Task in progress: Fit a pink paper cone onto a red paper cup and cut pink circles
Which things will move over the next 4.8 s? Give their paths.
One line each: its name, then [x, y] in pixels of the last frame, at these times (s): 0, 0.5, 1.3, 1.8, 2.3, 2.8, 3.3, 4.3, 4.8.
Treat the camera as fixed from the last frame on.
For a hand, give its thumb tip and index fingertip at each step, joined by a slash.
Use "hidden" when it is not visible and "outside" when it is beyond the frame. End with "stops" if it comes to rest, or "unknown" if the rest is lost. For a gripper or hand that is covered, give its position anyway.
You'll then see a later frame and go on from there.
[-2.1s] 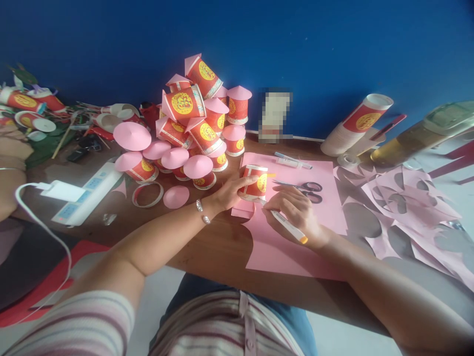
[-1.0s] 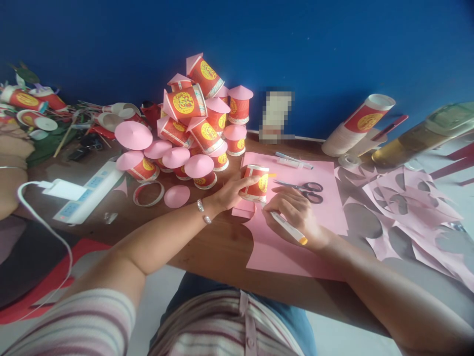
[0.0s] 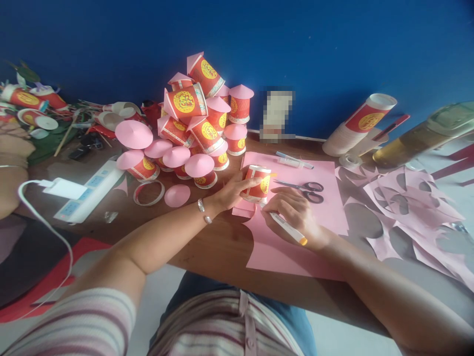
white marker with orange end: [288, 228] [290, 226] [292, 229] [290, 226] [291, 228] [296, 205] [283, 189] [281, 192] [294, 212]
left hand: [263, 179]/[270, 174] [263, 179]/[271, 173] [261, 177]/[268, 175] [260, 177]/[267, 176] [259, 177]/[267, 173] [259, 176]/[265, 172] [257, 169]/[265, 163] [259, 173]/[265, 168] [260, 174]/[267, 173]
right hand: [266, 209]/[266, 218] [269, 205]/[268, 215] [269, 207]/[267, 217] [269, 204]/[268, 213] [269, 206]/[268, 216] [280, 189]/[272, 188] [275, 192]/[270, 172] [264, 201]/[268, 176] [273, 201]/[264, 189]

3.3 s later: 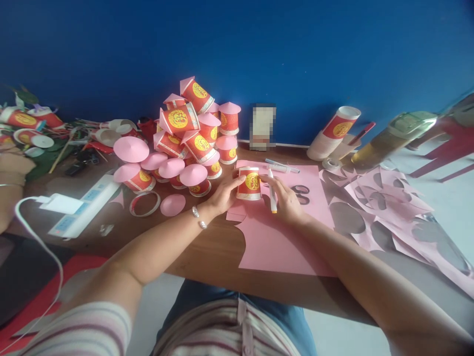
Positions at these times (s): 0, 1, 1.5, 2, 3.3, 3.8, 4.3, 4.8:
white marker with orange end: [272, 193] [269, 195] [281, 212] [277, 220] stops
right hand: [265, 196]/[259, 178] [255, 205]/[257, 182] [262, 204]/[253, 194] [256, 210]/[256, 210] [260, 204]/[260, 209] stops

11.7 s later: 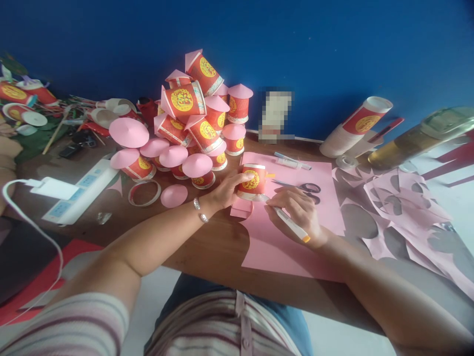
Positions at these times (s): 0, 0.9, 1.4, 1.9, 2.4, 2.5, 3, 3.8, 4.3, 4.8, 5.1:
left hand: [255, 173]/[267, 172] [256, 173]/[268, 171] [258, 177]/[262, 177] [259, 176]/[260, 179] [260, 177]/[266, 174] [260, 177]/[266, 174] [258, 177]/[262, 175] [257, 176]/[261, 175] [259, 178]/[264, 174] [259, 177]/[262, 170] [261, 178]/[261, 174]
right hand: [269, 203]/[269, 208] [266, 207]/[265, 213] [262, 208]/[262, 213] [265, 206]/[263, 213] [263, 208]/[261, 213] [263, 208]/[261, 214] [264, 208]/[264, 215] [268, 205]/[270, 215] [264, 207]/[263, 216] stops

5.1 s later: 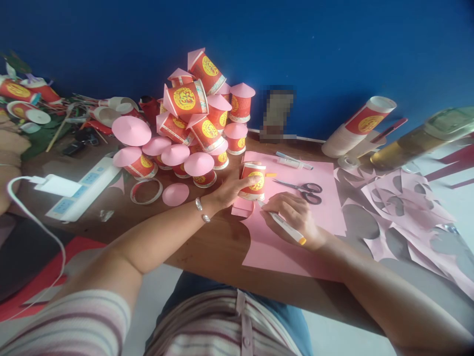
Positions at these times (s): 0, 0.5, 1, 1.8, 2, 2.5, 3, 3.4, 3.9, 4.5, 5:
white marker with orange end: [287, 227] [288, 227] [288, 219] [287, 223] [285, 221] [285, 219] [287, 216] [288, 215] [287, 218] stops
left hand: [262, 177]/[262, 173] [258, 172]/[264, 170] [248, 167]/[262, 164] [263, 175]/[266, 175] stops
right hand: [264, 208]/[264, 215] [265, 207]/[264, 213] [269, 205]/[267, 198] [265, 211]/[268, 213] [264, 211]/[267, 214] [265, 207]/[268, 212] [268, 205]/[269, 207] [268, 203]/[270, 204] [268, 205]/[268, 209] stops

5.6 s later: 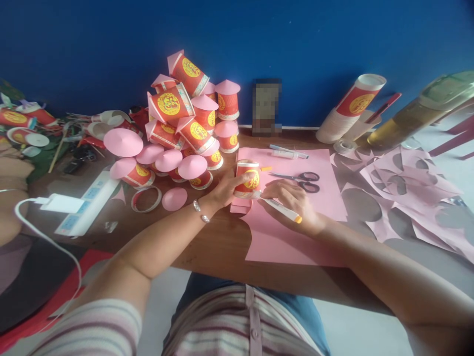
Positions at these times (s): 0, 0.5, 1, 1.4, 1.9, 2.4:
white marker with orange end: [281, 209] [287, 211] [282, 215] [279, 214] [286, 215] [286, 217]

